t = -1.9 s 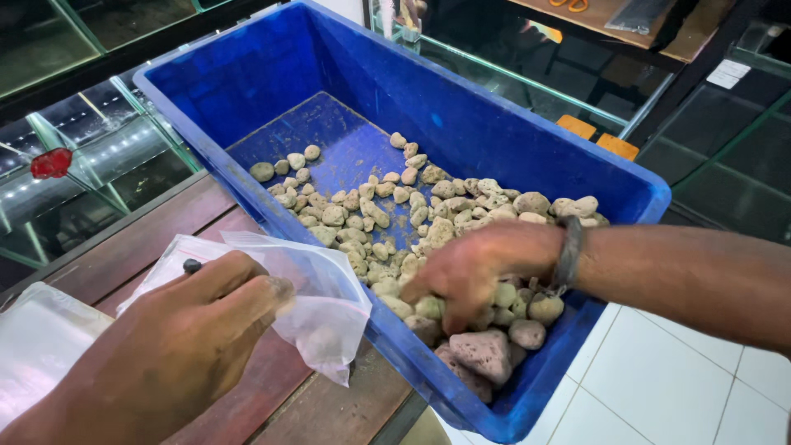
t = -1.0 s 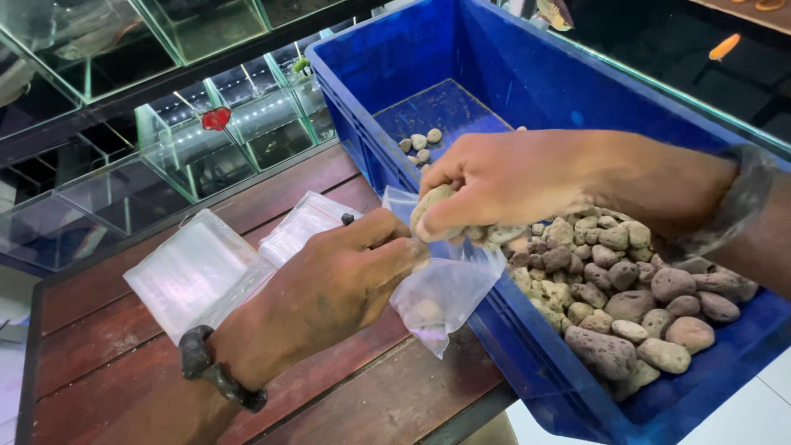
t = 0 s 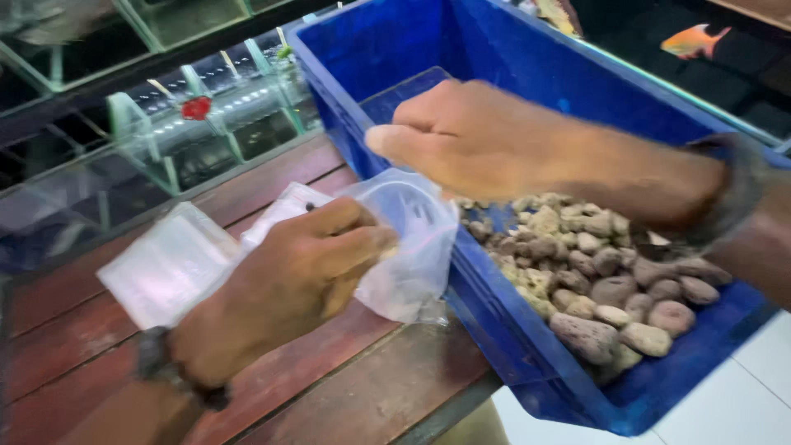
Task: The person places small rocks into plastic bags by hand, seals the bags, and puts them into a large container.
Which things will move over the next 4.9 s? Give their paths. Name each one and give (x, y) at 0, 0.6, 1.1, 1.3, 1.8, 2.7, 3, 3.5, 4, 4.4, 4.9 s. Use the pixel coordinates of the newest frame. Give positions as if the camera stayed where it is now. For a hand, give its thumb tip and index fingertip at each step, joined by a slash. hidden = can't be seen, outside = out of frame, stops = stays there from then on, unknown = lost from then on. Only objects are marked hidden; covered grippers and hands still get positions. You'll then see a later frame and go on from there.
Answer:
clear zip bag: (405, 247) (414, 244) (409, 249) (411, 250) (401, 270) (318, 291) (197, 393) (186, 397) (219, 346) (225, 345) (225, 348)
handful of small rocks: hidden (570, 333) (593, 316) (575, 274) hidden hidden hidden hidden hidden hidden hidden
left hand: (375, 247)/(391, 244) (370, 267)/(385, 243) (379, 251)/(393, 245) (377, 252)/(389, 257) (364, 254)/(386, 255) (249, 277)/(211, 290) (102, 387)/(67, 407) (97, 371)/(67, 337) (200, 398)/(190, 343) (203, 365)/(203, 353) (167, 362)/(183, 367)
right hand: (371, 137)/(440, 163) (586, 368)/(561, 349) (604, 354)/(540, 349) (580, 303)/(558, 296) (389, 215)/(359, 217) (387, 244)/(408, 247) (266, 300)/(282, 297) (157, 326)/(145, 225) (240, 341)/(237, 322) (250, 332)/(251, 320) (264, 315)/(263, 307)

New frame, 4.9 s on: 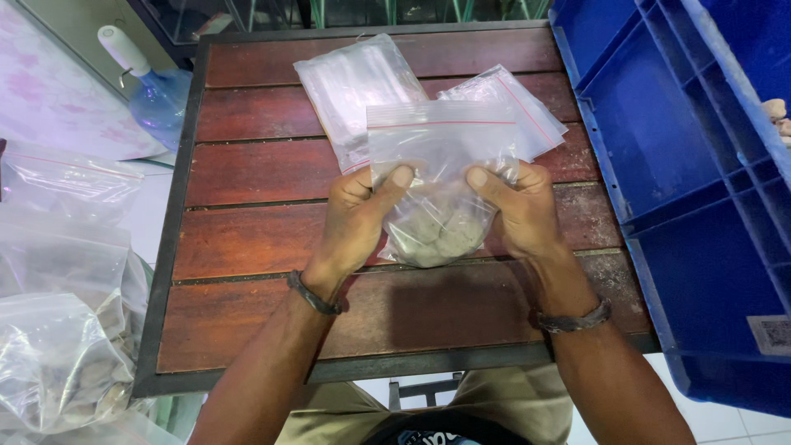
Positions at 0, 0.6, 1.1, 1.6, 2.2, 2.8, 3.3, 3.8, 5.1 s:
clear zip bag: (440, 185) (444, 187) (441, 196) (441, 196) (437, 191) (442, 195) (450, 203) (453, 215) outside
left hand: (413, 168)/(417, 181) (418, 145)/(414, 148) (415, 148)/(418, 139) (445, 138)/(437, 128) (343, 123)/(335, 104) (435, 136)/(427, 139) (445, 145)/(440, 138) (338, 320)/(305, 265) (72, 379)/outside
right hand: (470, 176)/(470, 168) (483, 155)/(484, 137) (464, 147)/(461, 119) (450, 145)/(451, 140) (455, 137)/(460, 137) (475, 136)/(482, 143) (497, 152)/(504, 106) (429, 174)/(442, 180) outside/(7, 299)

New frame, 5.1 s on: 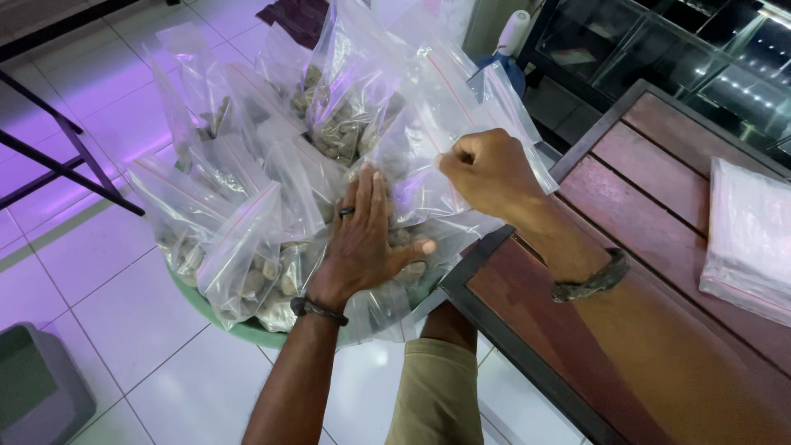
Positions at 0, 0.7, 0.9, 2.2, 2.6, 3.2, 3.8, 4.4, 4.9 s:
left hand: (436, 251)/(380, 178) (696, 387)/(715, 354) outside outside outside outside outside outside outside
right hand: (444, 161)/(450, 171) (765, 333)/(759, 327) outside outside outside outside outside outside outside

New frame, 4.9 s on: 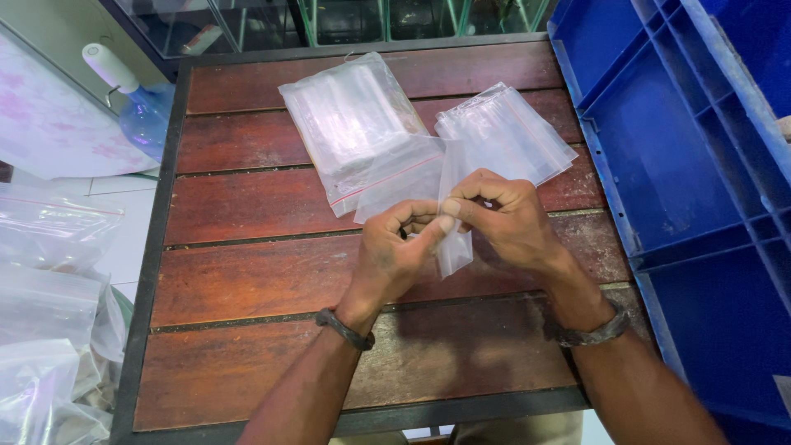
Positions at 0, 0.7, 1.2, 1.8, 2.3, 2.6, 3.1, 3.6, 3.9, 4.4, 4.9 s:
clear zip bag: (418, 192) (406, 190) (394, 189) (394, 194) (414, 187) (426, 169) (430, 103) (575, 258) (716, 296) outside outside
left hand: (451, 220)/(448, 208) (439, 212)/(439, 210) (435, 200)/(430, 206) (424, 201)/(427, 213) (418, 208)/(408, 227) (370, 192)/(359, 176) (384, 164)/(335, 164) (596, 246)/(566, 212) (705, 254)/(655, 229) (782, 300)/(745, 270) outside
right hand: (450, 204)/(448, 208) (440, 201)/(440, 200) (439, 203)/(434, 210) (440, 209)/(438, 209) (460, 190)/(465, 197) (488, 138)/(499, 156) (524, 32)/(567, 50) (657, 189)/(621, 153) outside outside outside

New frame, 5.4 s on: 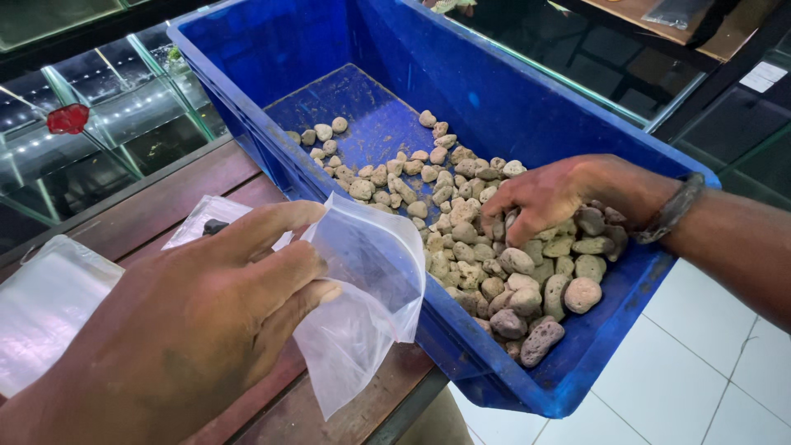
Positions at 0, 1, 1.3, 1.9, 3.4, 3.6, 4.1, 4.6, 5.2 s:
clear zip bag: (358, 299) (327, 306) (325, 330) (321, 331) (346, 285) (350, 287) (330, 310) (327, 291) (349, 280)
handful of small rocks: (513, 225) (435, 206) (319, 251) (245, 414) hidden hidden hidden hidden hidden
handful of small rocks: hidden hidden hidden hidden (460, 246) (458, 234) (334, 211) hidden hidden
left hand: (320, 298)/(326, 269) (303, 280)/(270, 298) (293, 278)/(295, 290) (303, 287)/(285, 298) (315, 295)/(309, 293) (318, 299)/(292, 302) (303, 288)/(290, 301) (301, 302)/(263, 317) (318, 297)/(299, 297)
right hand: (512, 242)/(493, 236) (448, 214)/(403, 196) (337, 251)/(298, 244) (311, 263)/(306, 263) (477, 275)/(462, 260) (474, 261)/(447, 243) (328, 275)/(307, 246) (378, 200)/(386, 210) (455, 303)/(404, 259)

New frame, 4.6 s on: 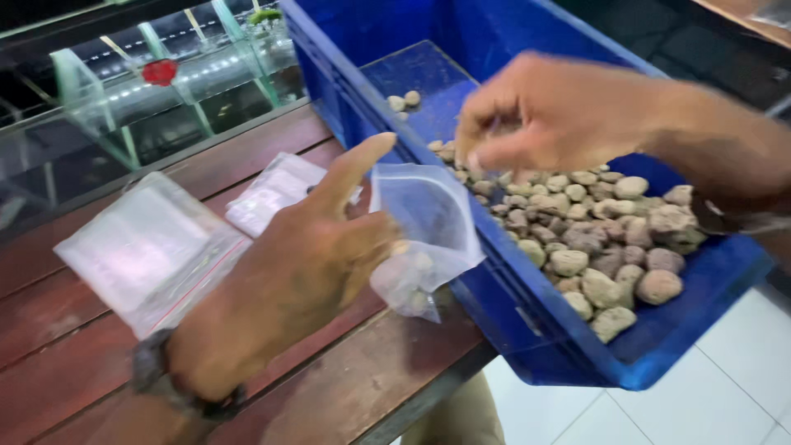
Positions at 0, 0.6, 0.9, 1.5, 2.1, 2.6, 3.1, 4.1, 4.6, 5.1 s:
clear zip bag: (420, 239) (436, 235) (437, 235) (432, 238) (424, 242) (403, 254) (403, 256) (168, 376) (179, 314) (198, 304)
handful of small rocks: hidden (508, 242) (503, 241) (514, 233) (502, 130) (428, 197) hidden hidden hidden hidden
left hand: (394, 245)/(362, 253) (407, 246)/(390, 243) (407, 244)/(394, 247) (400, 257)/(385, 255) (396, 240)/(373, 247) (389, 235)/(391, 218) (385, 228)/(402, 203) (84, 352)/(41, 363) (202, 343)/(190, 317) (163, 314)/(176, 324)
right hand: (472, 163)/(476, 175) (520, 281)/(469, 234) (512, 291)/(487, 236) (510, 268)/(487, 250) (490, 167)/(460, 155) (381, 174)/(404, 202) (375, 202)/(435, 215) (226, 282)/(254, 287) (193, 255)/(167, 199) (223, 287)/(220, 279)

